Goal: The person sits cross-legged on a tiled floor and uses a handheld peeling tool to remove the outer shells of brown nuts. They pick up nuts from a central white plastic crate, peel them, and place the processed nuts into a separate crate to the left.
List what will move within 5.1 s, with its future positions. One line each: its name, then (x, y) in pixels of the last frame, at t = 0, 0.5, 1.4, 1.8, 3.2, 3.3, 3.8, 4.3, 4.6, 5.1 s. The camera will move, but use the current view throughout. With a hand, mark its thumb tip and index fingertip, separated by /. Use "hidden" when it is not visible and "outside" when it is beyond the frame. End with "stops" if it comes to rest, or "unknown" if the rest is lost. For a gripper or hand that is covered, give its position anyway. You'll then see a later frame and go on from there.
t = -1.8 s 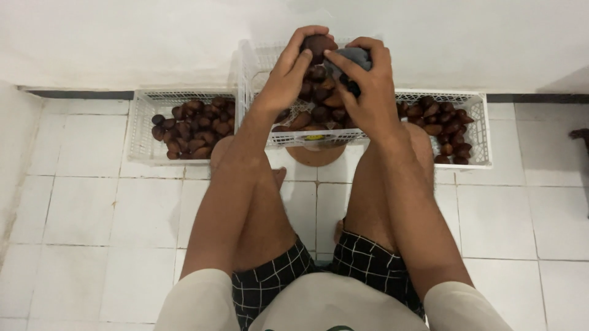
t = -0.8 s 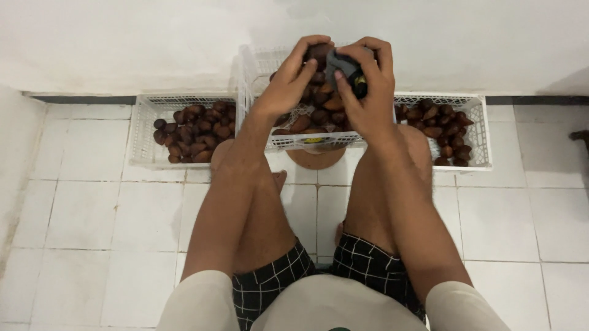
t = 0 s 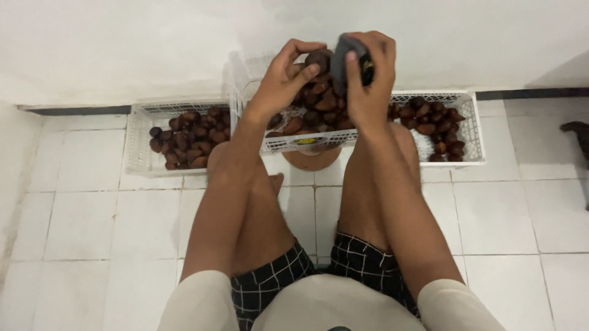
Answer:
grey cloth-wrapped scrubbing tool: (351, 63) (337, 67) (336, 72) (348, 68) (363, 76) (352, 83) (351, 83) (353, 81) (344, 81) (337, 84)
brown teardrop-shaped salak fruit: (318, 62) (311, 65) (309, 73) (310, 70) (326, 84) (321, 85) (312, 88) (314, 86) (305, 87) (303, 83)
left hand: (316, 67)/(321, 52) (312, 67)/(322, 54) (301, 58)/(318, 63) (299, 57)/(314, 60) (330, 88)/(321, 81) (327, 90)/(316, 80) (316, 91)/(317, 74) (310, 86)/(319, 69) (295, 75)/(314, 75) (290, 72)/(307, 73)
right hand: (353, 52)/(348, 35) (338, 56)/(334, 41) (336, 60)/(334, 45) (340, 65)/(338, 53) (363, 65)/(357, 51) (351, 75)/(345, 57) (344, 74)/(341, 58) (353, 68)/(345, 53) (338, 69)/(336, 56) (329, 75)/(328, 56)

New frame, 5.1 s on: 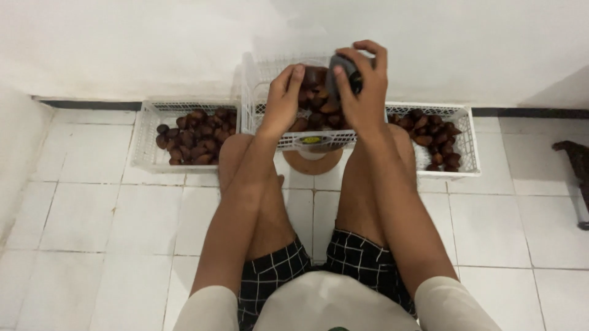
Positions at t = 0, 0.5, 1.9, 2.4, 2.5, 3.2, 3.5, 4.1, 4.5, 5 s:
grey cloth-wrapped scrubbing tool: (344, 76) (332, 86) (353, 77) (339, 81) (344, 77) (343, 89) (346, 92) (333, 85) (345, 82) (346, 82)
left hand: (302, 65)/(317, 69) (303, 67)/(318, 69) (305, 70)/(321, 76) (289, 63)/(306, 88) (288, 63)/(305, 84) (304, 67)/(318, 91) (305, 70)/(324, 108) (314, 78)/(319, 75) (319, 86)/(320, 64) (319, 93)/(328, 74)
right hand: (338, 67)/(337, 52) (322, 81)/(325, 59) (341, 70)/(341, 55) (319, 84)/(326, 57) (322, 80)/(330, 54) (318, 92)/(326, 66) (319, 93)/(326, 74) (330, 79)/(333, 54) (340, 72)/(342, 56) (340, 71)/(343, 62)

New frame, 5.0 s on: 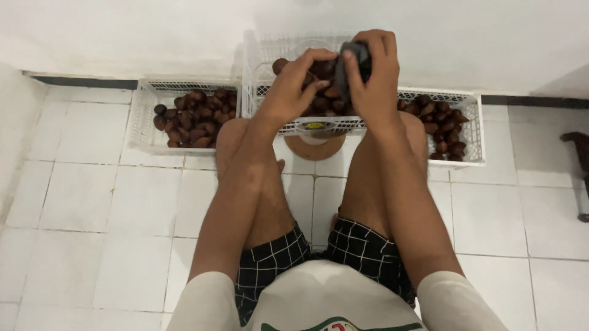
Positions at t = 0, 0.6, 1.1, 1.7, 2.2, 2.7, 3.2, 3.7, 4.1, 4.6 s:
grey cloth-wrapped scrubbing tool: (353, 67) (361, 66) (344, 73) (340, 71) (356, 66) (364, 79) (312, 95) (331, 99) (336, 99) (350, 75)
brown teardrop-shaped salak fruit: (322, 67) (323, 63) (318, 62) (316, 69) (312, 64) (297, 63) (296, 85) (301, 95) (289, 70) (301, 81)
left hand: (324, 79)/(334, 58) (327, 74)/(325, 49) (315, 61)/(317, 63) (312, 59)/(319, 66) (297, 52)/(312, 67) (296, 66)/(297, 56) (302, 98)/(306, 73) (303, 107)/(305, 81) (287, 79)/(287, 58) (288, 67)/(300, 87)
right hand: (348, 56)/(351, 45) (359, 51)/(356, 41) (330, 72)/(336, 42) (324, 66)/(333, 45) (348, 50)/(351, 44) (356, 67)/(360, 58) (297, 100)/(301, 85) (322, 80)/(319, 77) (327, 84)/(326, 81) (333, 67)/(341, 56)

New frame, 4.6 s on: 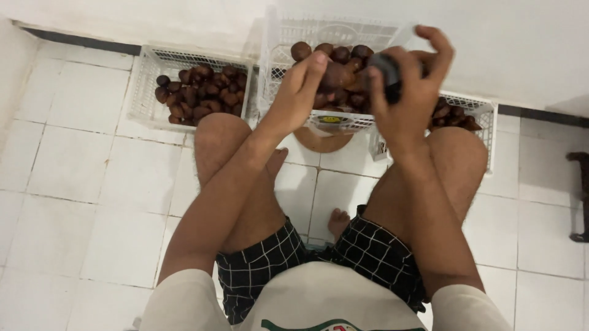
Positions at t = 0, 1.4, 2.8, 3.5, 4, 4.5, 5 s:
grey cloth-wrapped scrubbing tool: (388, 75) (415, 96) (396, 91) (405, 90) (401, 73) (395, 76) (352, 137)
brown teardrop-shaped salak fruit: (333, 76) (183, 86) hidden hidden hidden hidden hidden
dark reddish-brown salak fruit: hidden hidden hidden (340, 56) (355, 55) (384, 69) (366, 43)
left hand: (322, 59)/(329, 82) (174, 86)/(179, 76) (345, 30)/(349, 21) (349, 67)/(347, 56) (356, 38)/(362, 45) (391, 68)/(393, 87) (372, 48)/(363, 31)
right hand: (372, 64)/(381, 53) (407, 80)/(408, 76) (388, 79)/(391, 71) (398, 79)/(400, 71) (394, 69)/(398, 61) (394, 84)/(397, 80) (333, 139)/(331, 133)

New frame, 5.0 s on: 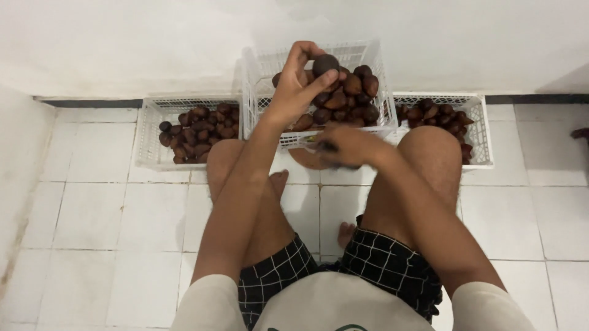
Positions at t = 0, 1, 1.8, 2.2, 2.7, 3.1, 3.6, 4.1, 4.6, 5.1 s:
grey cloth-wrapped scrubbing tool: (336, 152) (349, 98) (391, 68) (386, 87) (370, 96) (353, 82) (372, 81) (336, 88) (326, 92) (317, 85)
dark reddish-brown salak fruit: (326, 67) (304, 54) (348, 52) (343, 64) (336, 76) (328, 80) (325, 77) (316, 83) (301, 75) (291, 86)
left hand: (332, 70)/(321, 57) (322, 60)/(323, 52) (348, 57)/(362, 39) (348, 73)/(345, 54) (336, 86)/(327, 68) (332, 88)/(331, 70) (327, 86)/(322, 67) (322, 88)/(323, 72) (290, 66)/(307, 79) (282, 82)/(279, 105)
right hand: (317, 156)/(316, 150) (345, 84)/(343, 75) (398, 48)/(391, 47) (395, 71)/(387, 62) (368, 93)/(362, 71) (362, 58)/(358, 53) (379, 66)/(368, 53) (346, 65)/(345, 55) (321, 78)/(318, 77) (317, 66)/(311, 69)

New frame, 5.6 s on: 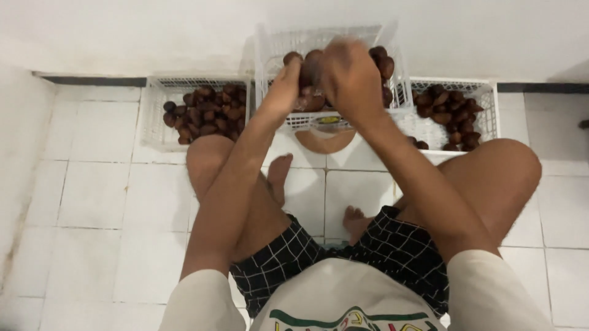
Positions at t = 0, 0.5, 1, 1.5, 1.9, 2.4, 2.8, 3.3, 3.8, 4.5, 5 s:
grey cloth-wrapped scrubbing tool: (329, 72) (354, 64) (348, 73) (343, 75) (319, 88) (324, 105) (342, 77) (350, 85) (360, 69) (346, 85) (364, 67)
dark reddish-brown salak fruit: (312, 68) (329, 57) (324, 60) (319, 60) (318, 57) (313, 65) (322, 63) (322, 71) (320, 60) (325, 68) (328, 66)
left hand: (298, 59)/(307, 74) (332, 74)/(320, 47) (329, 82)/(322, 43) (321, 76)/(319, 46) (313, 67)/(327, 46) (310, 70)/(324, 51) (316, 79)/(325, 56) (326, 79)/(327, 57) (323, 77)/(321, 51) (329, 73)/(319, 46) (333, 81)/(324, 52)
right hand: (320, 66)/(318, 68) (354, 75)/(368, 51) (332, 103)/(336, 70) (338, 90)/(340, 49) (300, 104)/(296, 91) (298, 119)/(307, 105) (335, 86)/(338, 53) (356, 101)/(340, 61) (363, 90)/(352, 51) (356, 94)/(345, 59) (365, 87)/(343, 56)

